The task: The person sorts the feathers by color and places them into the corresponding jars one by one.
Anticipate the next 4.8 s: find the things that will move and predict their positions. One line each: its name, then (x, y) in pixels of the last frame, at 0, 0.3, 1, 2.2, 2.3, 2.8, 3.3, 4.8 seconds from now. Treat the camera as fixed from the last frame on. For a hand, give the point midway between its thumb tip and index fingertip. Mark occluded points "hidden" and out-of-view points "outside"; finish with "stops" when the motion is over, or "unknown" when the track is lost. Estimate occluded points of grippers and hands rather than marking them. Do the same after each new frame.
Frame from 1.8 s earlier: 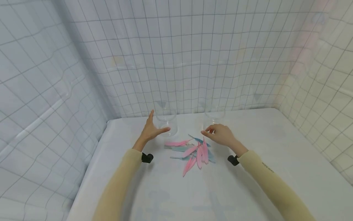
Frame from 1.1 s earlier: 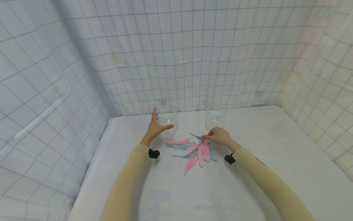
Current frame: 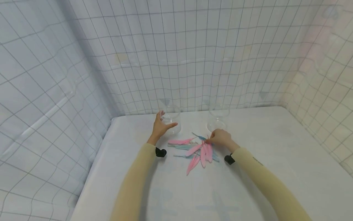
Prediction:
pink feather: (210, 152) (211, 153) (215, 148) (217, 147) (217, 145) (215, 146) (207, 140) (174, 110)
right hand: (203, 141) (204, 142) (206, 140) (206, 135) (205, 135) (202, 135) (197, 128) (174, 99)

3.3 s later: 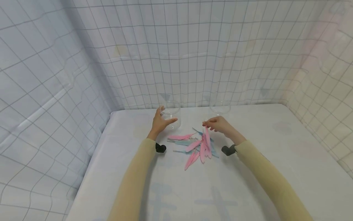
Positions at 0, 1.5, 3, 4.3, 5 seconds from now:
pink feather: (207, 136) (175, 106) (172, 120) stops
right hand: (198, 124) (175, 95) (190, 116) (198, 133) (198, 134)

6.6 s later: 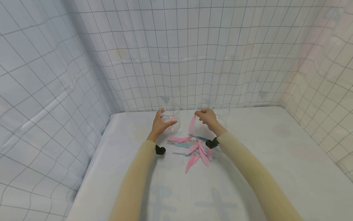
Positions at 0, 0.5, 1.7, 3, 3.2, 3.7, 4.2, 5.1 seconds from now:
pink feather: (192, 124) (184, 114) (173, 111) (174, 123) stops
pink feather: (204, 157) (204, 157) (204, 157) (204, 157) (204, 157) (204, 157) (207, 149) (203, 141)
right hand: (190, 114) (185, 104) (173, 103) (187, 128) (190, 133) (192, 139) (192, 140) (188, 132)

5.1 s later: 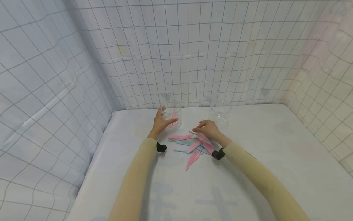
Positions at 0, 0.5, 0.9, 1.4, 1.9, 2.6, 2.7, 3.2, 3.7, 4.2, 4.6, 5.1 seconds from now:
pink feather: (204, 139) (195, 129) (188, 116) (182, 103) (174, 107) (175, 121) stops
pink feather: (209, 149) (209, 149) (209, 149) (209, 149) (209, 149) (209, 149) (209, 149) (209, 149) (209, 149) (208, 147) (208, 144) (199, 136)
right hand: (189, 131) (182, 121) (177, 106) (175, 93) (171, 97) (178, 106) (179, 109) (189, 127) (193, 138) (193, 140) (192, 136) (187, 123)

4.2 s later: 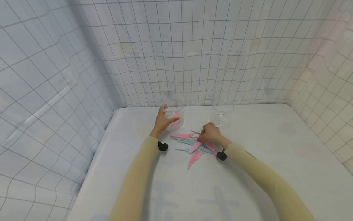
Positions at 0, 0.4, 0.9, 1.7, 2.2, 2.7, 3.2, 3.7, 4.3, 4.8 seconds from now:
pink feather: (211, 147) (211, 144) (202, 136) (187, 108) (182, 101) (179, 110) (176, 114) stops
right hand: (194, 139) (194, 135) (189, 122) (187, 92) (184, 87) (179, 95) (188, 102) (193, 116) (201, 135) (204, 138)

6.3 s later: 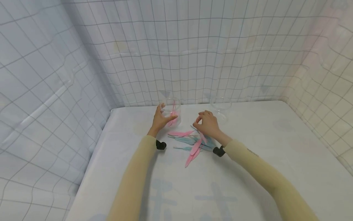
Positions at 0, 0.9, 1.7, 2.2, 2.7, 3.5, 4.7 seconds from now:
pink feather: (202, 137) (178, 101) (174, 115) stops
pink feather: (196, 147) (196, 147) (196, 147) (196, 147) (196, 147) (195, 143) (179, 101)
right hand: (190, 124) (180, 90) (184, 100) (189, 119) (196, 134) (197, 138) (187, 98)

